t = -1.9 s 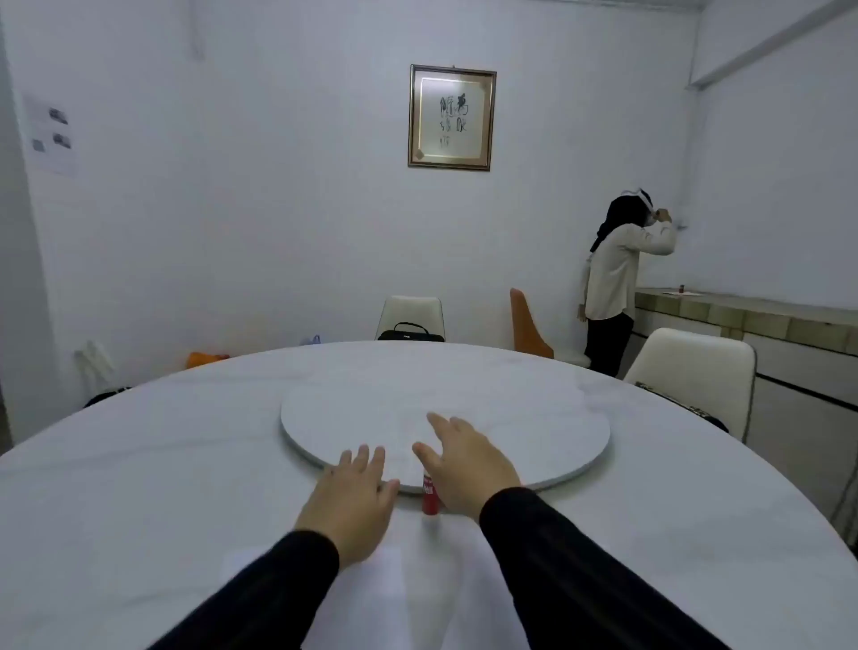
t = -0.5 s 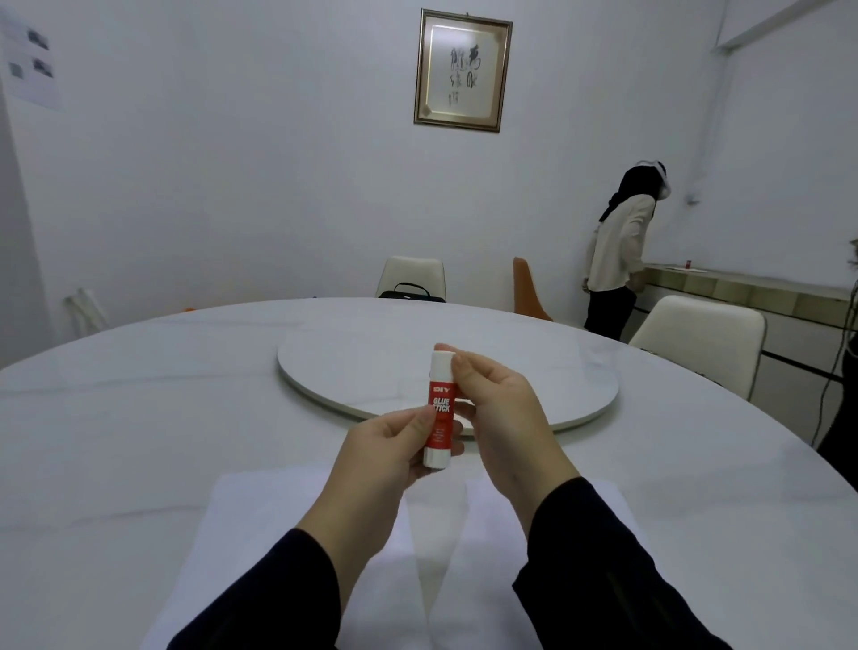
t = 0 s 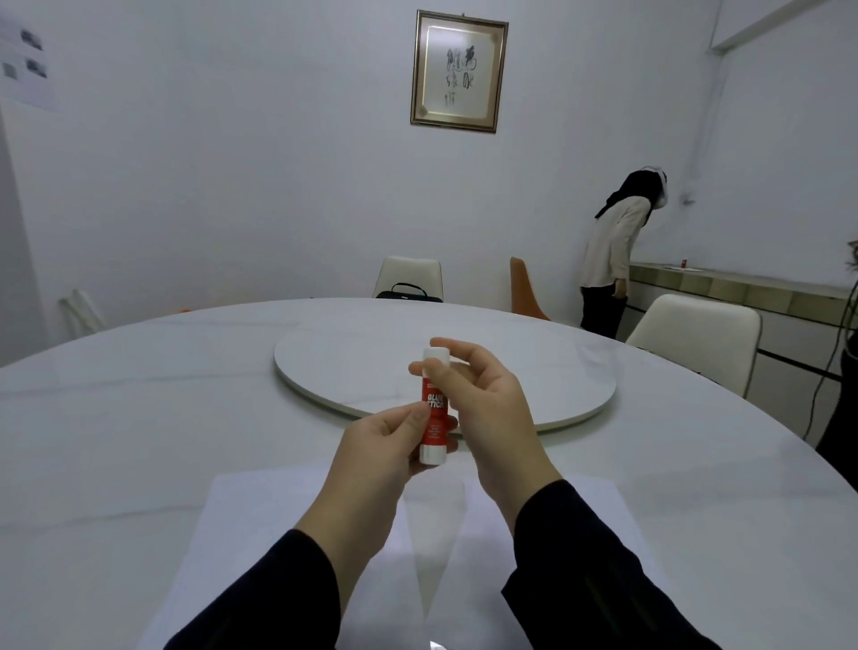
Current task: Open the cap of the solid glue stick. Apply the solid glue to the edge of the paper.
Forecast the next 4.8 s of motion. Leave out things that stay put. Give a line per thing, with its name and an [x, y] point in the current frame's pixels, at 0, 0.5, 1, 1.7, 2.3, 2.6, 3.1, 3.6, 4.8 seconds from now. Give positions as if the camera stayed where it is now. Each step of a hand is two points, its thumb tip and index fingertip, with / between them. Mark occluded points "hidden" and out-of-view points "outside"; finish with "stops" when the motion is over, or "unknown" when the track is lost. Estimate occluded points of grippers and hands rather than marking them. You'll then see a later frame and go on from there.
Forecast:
red and white glue stick: [434, 409] [420, 402] [398, 382] [381, 378] [399, 384] [392, 382] [391, 383] [494, 370] [530, 416]
small white glue cap: [436, 358] [490, 338] [422, 452] hidden hidden hidden hidden [416, 461] [416, 461]
white paper sheet: [275, 550] [275, 550] [275, 550] [275, 550] [275, 550] [275, 550] [275, 550] [312, 575] [338, 583]
left hand: [424, 400]/[451, 406] [410, 391]/[435, 400] [387, 380]/[408, 378] [380, 379]/[394, 379] [396, 379]/[420, 386] [389, 376]/[413, 384] [389, 376]/[410, 383] [330, 498]/[288, 459] [360, 496]/[362, 437]
right hand: [428, 356]/[426, 341] [482, 330]/[497, 310] [425, 453]/[430, 455] [381, 414]/[386, 427] [411, 408]/[396, 452] [396, 412]/[380, 450] [408, 404]/[373, 441] [507, 386]/[488, 396] [549, 399]/[534, 407]

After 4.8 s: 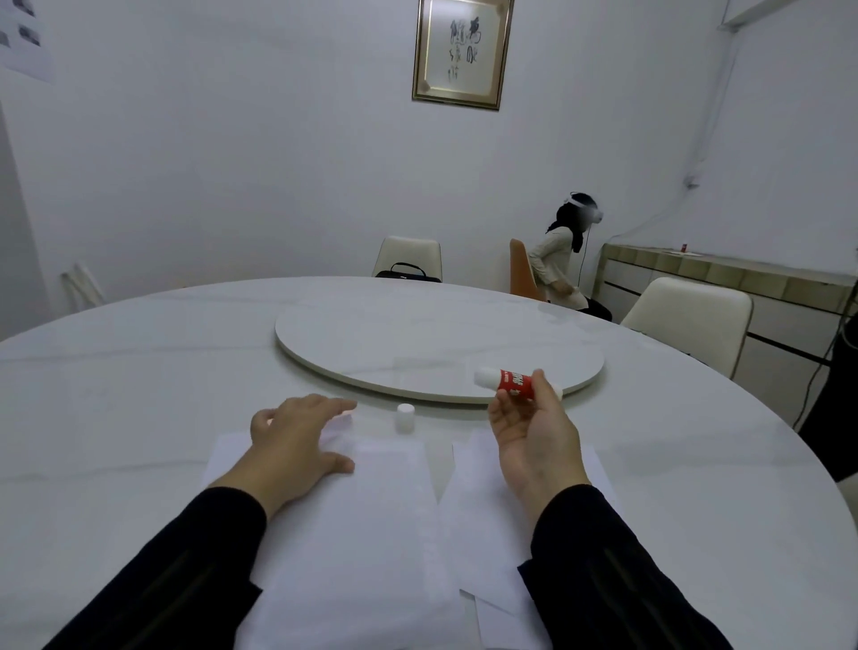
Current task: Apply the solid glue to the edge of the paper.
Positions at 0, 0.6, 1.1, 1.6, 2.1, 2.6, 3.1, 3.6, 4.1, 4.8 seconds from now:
red and white glue stick: [515, 383] [427, 420] [433, 463] [472, 566] [553, 489] [551, 484] [407, 425] [406, 479] [532, 441] [396, 402]
white paper sheet: [335, 523] [321, 535] [321, 535] [321, 535] [320, 502] [306, 511] [290, 516] [290, 516] [297, 526] [346, 523]
left hand: [356, 454]/[358, 402] [393, 466]/[403, 428] [391, 467]/[402, 434] [391, 470]/[400, 438] [373, 491]/[382, 454] [373, 505]/[374, 461] [364, 491]/[371, 445] [364, 492]/[370, 447] [363, 499]/[390, 444] [349, 481]/[339, 433]
right hand: [534, 368]/[519, 375] [428, 424]/[422, 420] [431, 451]/[432, 457] [465, 531]/[455, 529] [557, 464]/[544, 486] [555, 460]/[544, 470] [405, 417]/[408, 421] [400, 476]/[402, 472] [543, 431]/[533, 438] [392, 400]/[393, 398]

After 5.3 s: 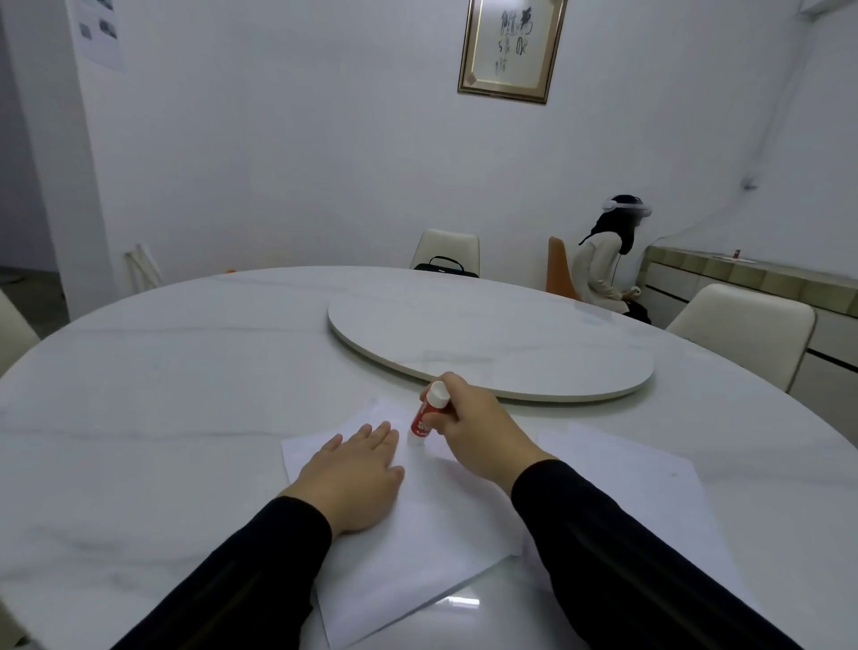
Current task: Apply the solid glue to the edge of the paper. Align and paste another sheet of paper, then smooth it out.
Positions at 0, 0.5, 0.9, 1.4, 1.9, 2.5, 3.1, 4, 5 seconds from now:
red and white glue stick: [428, 413] [509, 503] [571, 430] [556, 428] [456, 403] [505, 477] [542, 380] [519, 387] [519, 387]
white paper sheet: [402, 509] [402, 509] [354, 503] [381, 479] [385, 489] stops
white paper sheet: [623, 512] [623, 512] [623, 512] [623, 512] [623, 512] [623, 512] [623, 512] [660, 542] [509, 341]
left hand: [397, 458]/[398, 418] [399, 458]/[397, 420] [393, 451]/[384, 426] [430, 476]/[421, 428] [440, 475]/[434, 428] [440, 474]/[432, 426] [454, 488]/[453, 433] [453, 490]/[457, 437] [432, 400]/[435, 395]
right hand: [432, 414]/[424, 408] [512, 500]/[497, 489] [579, 416]/[563, 416] [561, 420]/[556, 416] [465, 410]/[452, 402] [506, 469]/[499, 460] [527, 395]/[535, 371] [615, 518]/[596, 438] [523, 346]/[519, 309]

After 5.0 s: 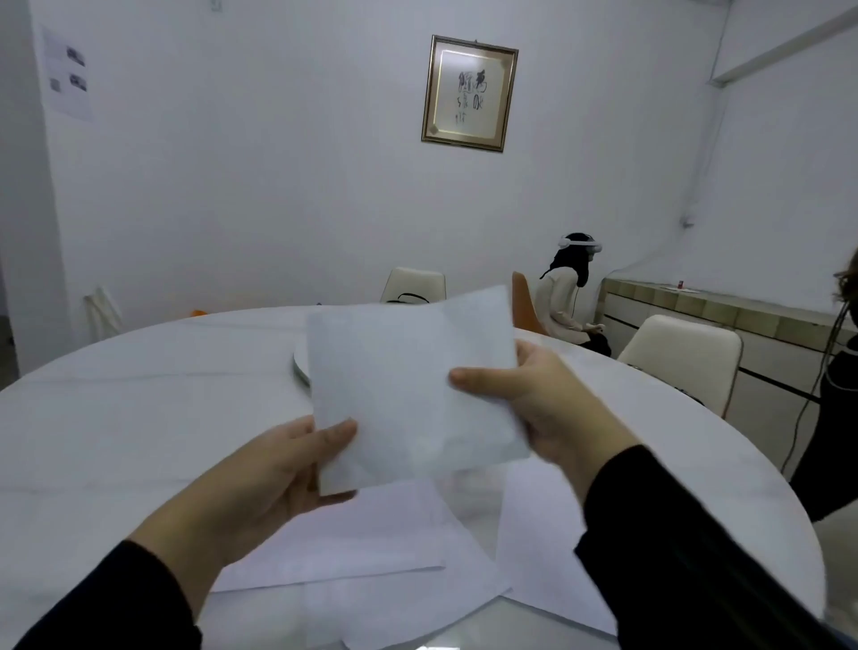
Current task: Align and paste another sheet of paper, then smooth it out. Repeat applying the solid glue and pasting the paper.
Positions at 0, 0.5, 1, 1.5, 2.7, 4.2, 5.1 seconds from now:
white paper sheet: [416, 391] [334, 490] [333, 512] [332, 515] [336, 520] [331, 518] [535, 397]
white paper sheet: [422, 596] [422, 596] [422, 596] [422, 596] [422, 596] [422, 596] [395, 541]
left hand: [365, 439]/[378, 434] [240, 514]/[214, 529] [225, 541]/[212, 547] [221, 547]/[213, 550] [326, 503]/[319, 460] [321, 505]/[287, 455] [376, 521]/[355, 461]
right hand: [451, 388]/[451, 355] [397, 482]/[410, 475] [394, 505]/[421, 498] [393, 512]/[419, 493] [344, 514]/[370, 466] [382, 483]/[427, 453] [554, 432]/[560, 423]

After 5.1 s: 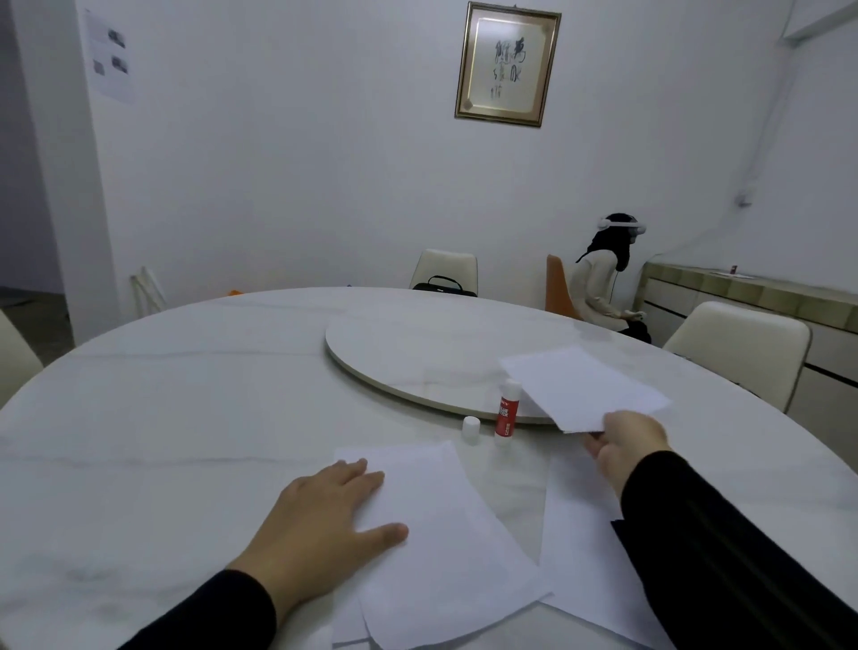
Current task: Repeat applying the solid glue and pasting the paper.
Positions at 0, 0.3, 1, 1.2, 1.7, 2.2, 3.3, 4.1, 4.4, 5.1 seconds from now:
red and white glue stick: [508, 411] [508, 411] [511, 406] [514, 371] [460, 415] [463, 459] [516, 446] [491, 519] [540, 488] [526, 472]
white paper sheet: [585, 387] [559, 407] [566, 419] stops
white paper sheet: [436, 543] [433, 541] [411, 533] [414, 530] [422, 543] [422, 543] [361, 537] [356, 534] [357, 529] [392, 573]
left hand: [412, 514]/[389, 449] [403, 512]/[388, 450] [375, 495]/[388, 447] [374, 470]/[367, 431] [421, 475]/[423, 440] [421, 476]/[422, 440] [461, 523]/[434, 478] [444, 514]/[443, 466] [436, 501]/[436, 453] [444, 507]/[449, 470]
right hand: [603, 426]/[609, 417] [579, 426]/[579, 426] [501, 399]/[516, 409] [509, 369]/[505, 380] [454, 406]/[458, 406] [452, 445]/[457, 443] [506, 429]/[512, 433] [476, 502]/[488, 503] [528, 466]/[538, 479] [519, 453]/[523, 459]

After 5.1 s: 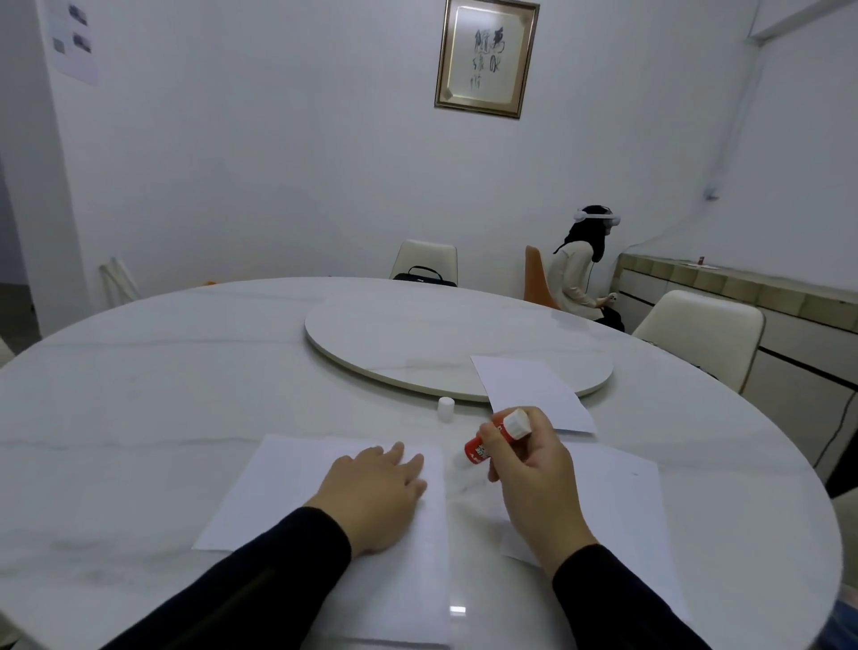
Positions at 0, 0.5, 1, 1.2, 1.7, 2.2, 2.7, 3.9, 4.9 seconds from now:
red and white glue stick: [491, 440] [443, 431] [469, 557] [503, 542] [543, 458] [457, 444] [482, 549] [472, 395] [472, 395]
white paper sheet: [369, 536] [379, 539] [379, 539] [377, 540] [342, 521] [337, 517] [359, 518] stops
left hand: [418, 478]/[424, 445] [414, 482]/[418, 442] [416, 485]/[420, 443] [410, 480]/[393, 447] [420, 501]/[396, 457] [424, 493]/[435, 453] [425, 493]/[435, 453] [453, 496]/[449, 448] [451, 496]/[445, 442]
right hand: [486, 424]/[489, 430] [437, 426]/[441, 426] [457, 548]/[462, 545] [494, 539]/[497, 530] [538, 441]/[535, 444] [450, 435]/[458, 438] [465, 538]/[471, 531] [552, 369]/[565, 372] [644, 494]/[660, 484]

